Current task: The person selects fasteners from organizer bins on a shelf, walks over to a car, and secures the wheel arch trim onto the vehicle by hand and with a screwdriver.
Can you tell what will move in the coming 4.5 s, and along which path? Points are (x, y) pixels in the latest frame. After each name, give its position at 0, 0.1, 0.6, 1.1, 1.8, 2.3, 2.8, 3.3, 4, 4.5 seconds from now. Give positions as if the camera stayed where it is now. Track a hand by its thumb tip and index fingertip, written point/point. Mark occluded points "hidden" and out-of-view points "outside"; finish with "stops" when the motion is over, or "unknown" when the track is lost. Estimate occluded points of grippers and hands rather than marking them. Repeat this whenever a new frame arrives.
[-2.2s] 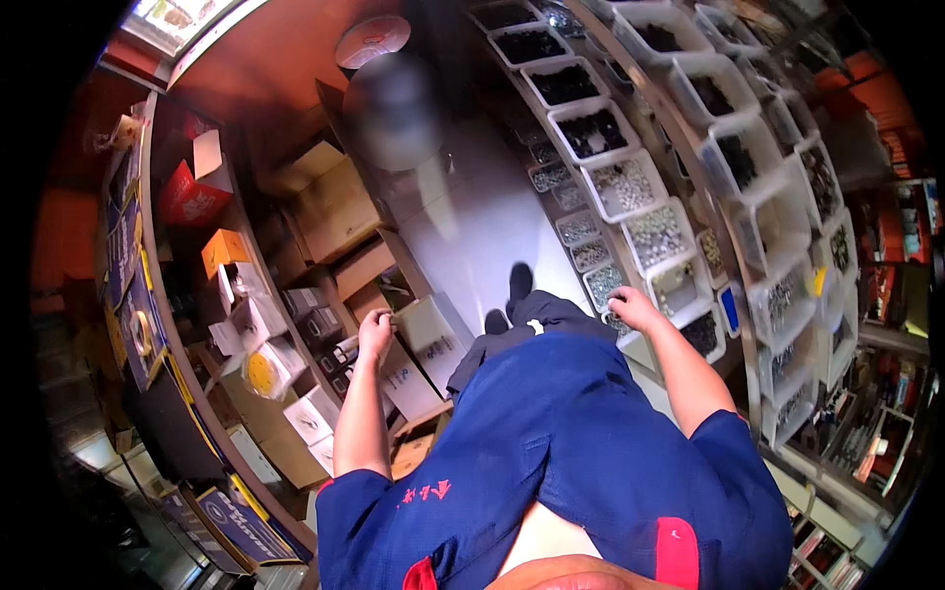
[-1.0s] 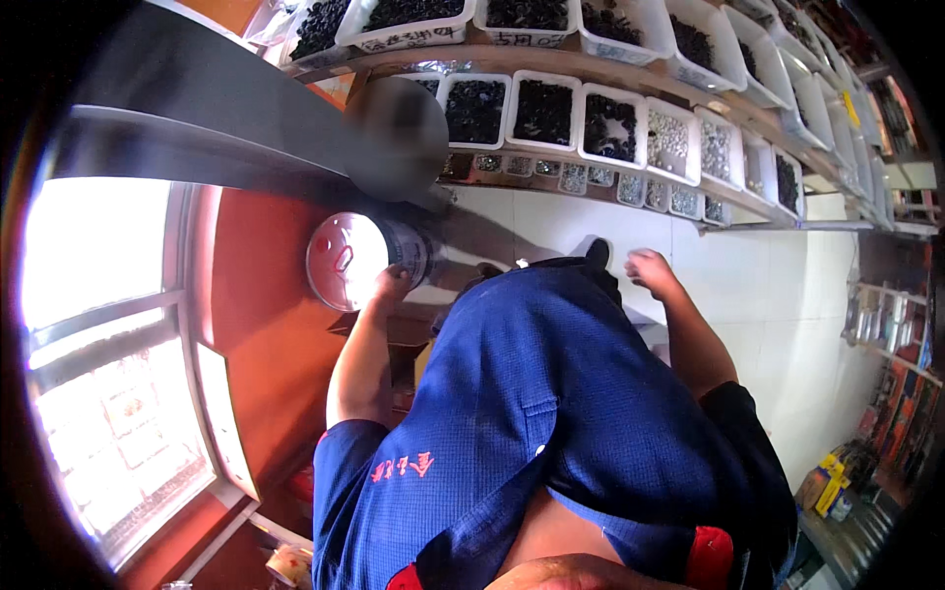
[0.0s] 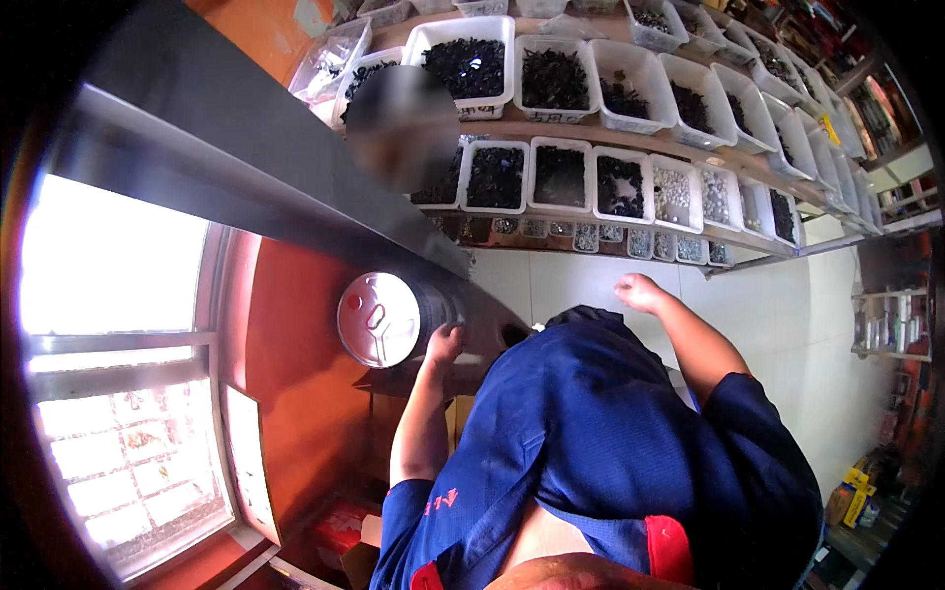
left hand: (458, 329)/(465, 330) (450, 339)/(456, 341) (476, 326)/(473, 322) (565, 300)/(564, 300) (536, 286)/(534, 286) (509, 283)/(505, 284) (618, 301)/(612, 300) (703, 274)/(695, 274) (834, 334)/(829, 337) (783, 206)/(773, 199)
right hand: (616, 294)/(615, 291) (633, 295)/(633, 294) (670, 333)/(665, 334) (604, 415)/(601, 414) (605, 386)/(601, 384) (621, 383)/(616, 382) (671, 418)/(668, 416) (686, 430)/(685, 429) (770, 395)/(767, 394) (833, 309)/(833, 309)

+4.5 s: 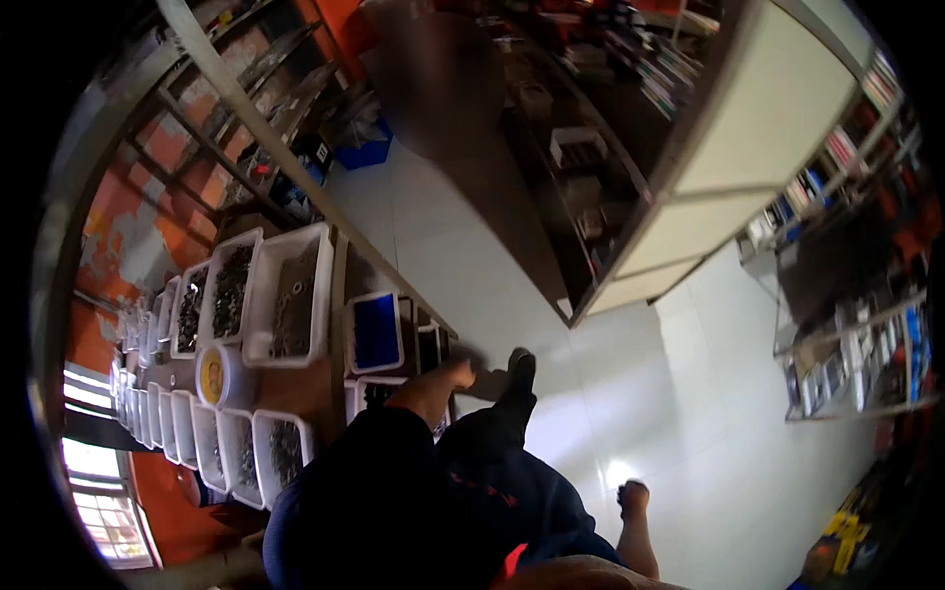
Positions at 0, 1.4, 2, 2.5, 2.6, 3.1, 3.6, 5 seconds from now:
left hand: (456, 367)/(446, 359) (242, 4)/outside (251, 11)/(251, 10) (227, 5)/(225, 5) (224, 8)/(223, 8) (216, 25)/(213, 26) (238, 26)/(234, 27) (271, 47)/(268, 51)
right hand: (613, 473)/(611, 474) outside outside outside outside outside outside (310, 39)/(309, 42)

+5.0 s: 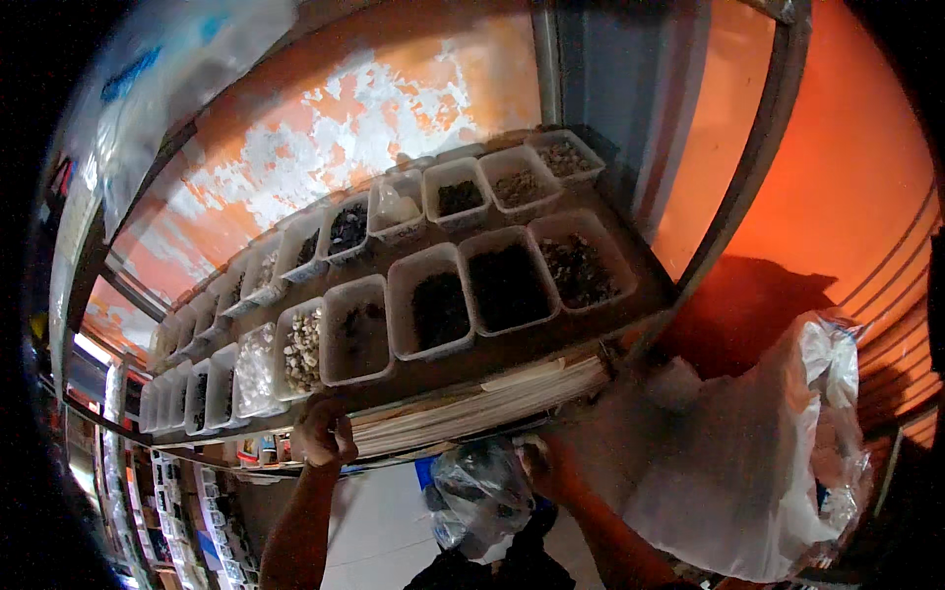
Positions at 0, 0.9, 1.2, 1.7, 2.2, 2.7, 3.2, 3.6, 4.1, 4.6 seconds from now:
left hand: (341, 422)/(339, 408) (358, 421)/(348, 403) (382, 412)/(371, 388) (322, 496)/(330, 482) (236, 504)/(234, 498) (196, 444)/(182, 423) (203, 454)/(187, 431) (203, 447)/(189, 427) (209, 441)/(199, 433) (212, 444)/(200, 429)
right hand: (522, 455)/(522, 443) (430, 396)/(424, 389) (446, 376)/(454, 362) (322, 424)/(322, 418) (244, 441)/(251, 436) (255, 439)/(257, 435) (260, 439)/(257, 433) (255, 439)/(253, 433) (257, 438)/(255, 432) (274, 436)/(271, 430)

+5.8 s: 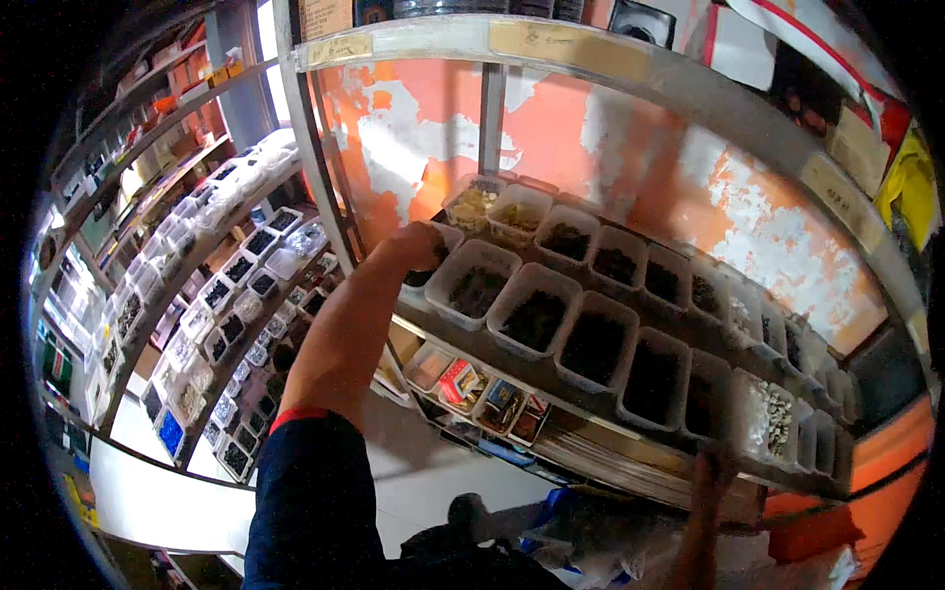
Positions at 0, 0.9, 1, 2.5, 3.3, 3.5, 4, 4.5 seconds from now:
handful of black plastic fasteners: hidden hidden hidden (394, 325) (392, 354) (386, 350) (397, 370) (364, 421)
left hand: (437, 259)/(438, 252) (367, 373)/(370, 371) (366, 379)/(368, 376) (387, 309)/(401, 311) (389, 339)/(397, 342) (384, 328)/(393, 332) (386, 349)/(400, 355) (357, 404)/(374, 413)
right hand: (705, 454)/(706, 458) (425, 266)/(429, 252) (426, 268)/(431, 253) (406, 295)/(394, 282) (429, 265)/(425, 252) (402, 278)/(397, 261) (429, 262)/(427, 250) (426, 277)/(422, 263)

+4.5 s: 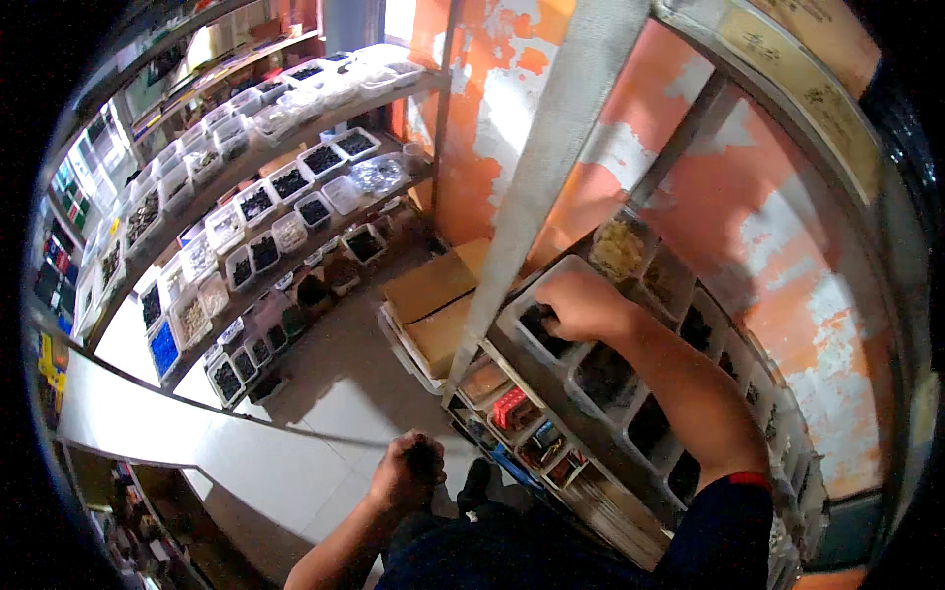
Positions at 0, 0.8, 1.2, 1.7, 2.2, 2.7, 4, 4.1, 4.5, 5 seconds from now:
handful of black plastic fasteners: (421, 460) (391, 480) (280, 483) (177, 498) (133, 480) (101, 400) (79, 287) (76, 278) (69, 258) (75, 229)
single black plastic clip: hidden (607, 310) (291, 455) (159, 451) (125, 443) (100, 397) hidden hidden hidden hidden
left hand: (418, 440)/(434, 452) (377, 457)/(391, 469) (268, 461)/(281, 479) (166, 489)/(172, 486) (132, 483)/(127, 475) (98, 396)/(100, 393) (81, 282)/(81, 288) (76, 275)/(77, 280) (71, 258)/(72, 259) (76, 229)/(77, 230)
right hand: (551, 324)/(549, 303) (595, 332)/(592, 308) (299, 461)/(293, 445) (160, 454)/(161, 448) (124, 443)/(127, 440) (100, 400)/(101, 394) (79, 279)/(82, 279) (76, 271)/(78, 271) (69, 252)/(70, 252) (74, 226)/(76, 224)

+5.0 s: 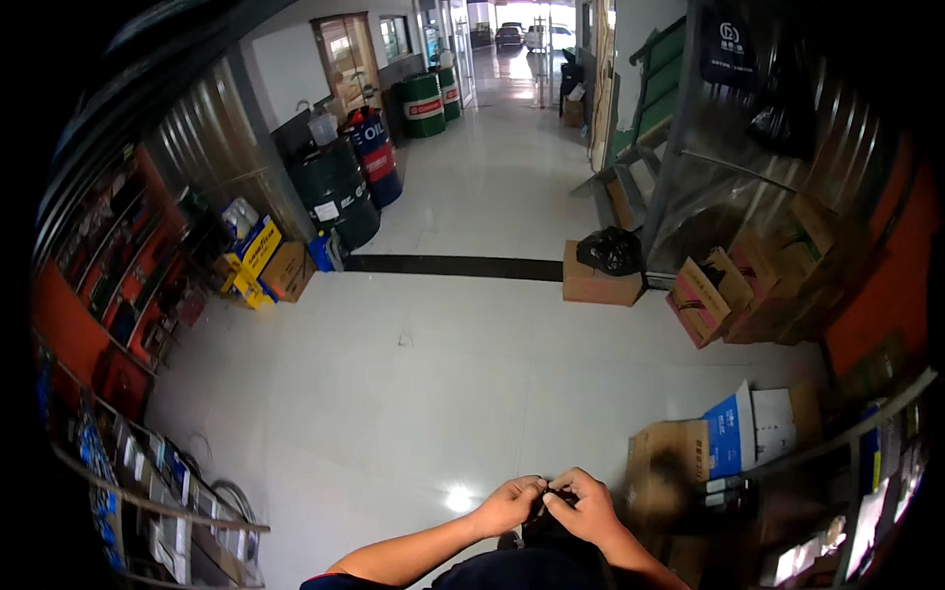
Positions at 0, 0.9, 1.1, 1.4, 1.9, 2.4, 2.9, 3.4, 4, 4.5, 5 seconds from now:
handful of black plastic fasteners: (540, 500) (479, 181) (488, 156) (487, 135) (491, 114) (513, 95) (523, 85) (525, 75) (532, 70) stops
left hand: (540, 485)/(545, 502) (482, 172)/(482, 183) (489, 149)/(490, 160) (487, 131)/(488, 141) (489, 111)/(491, 118) (514, 95)/(513, 99) (523, 87)/(524, 91) (527, 75)/(526, 76) (531, 71)/(531, 73) stops
right hand: (547, 496)/(555, 490) (483, 178)/(486, 184) (490, 152)/(494, 157) (488, 132)/(491, 137) (491, 112)/(494, 115) (515, 91)/(517, 94) (525, 81)/(525, 79) (527, 72)/(528, 74) (533, 67)/(534, 68) stops

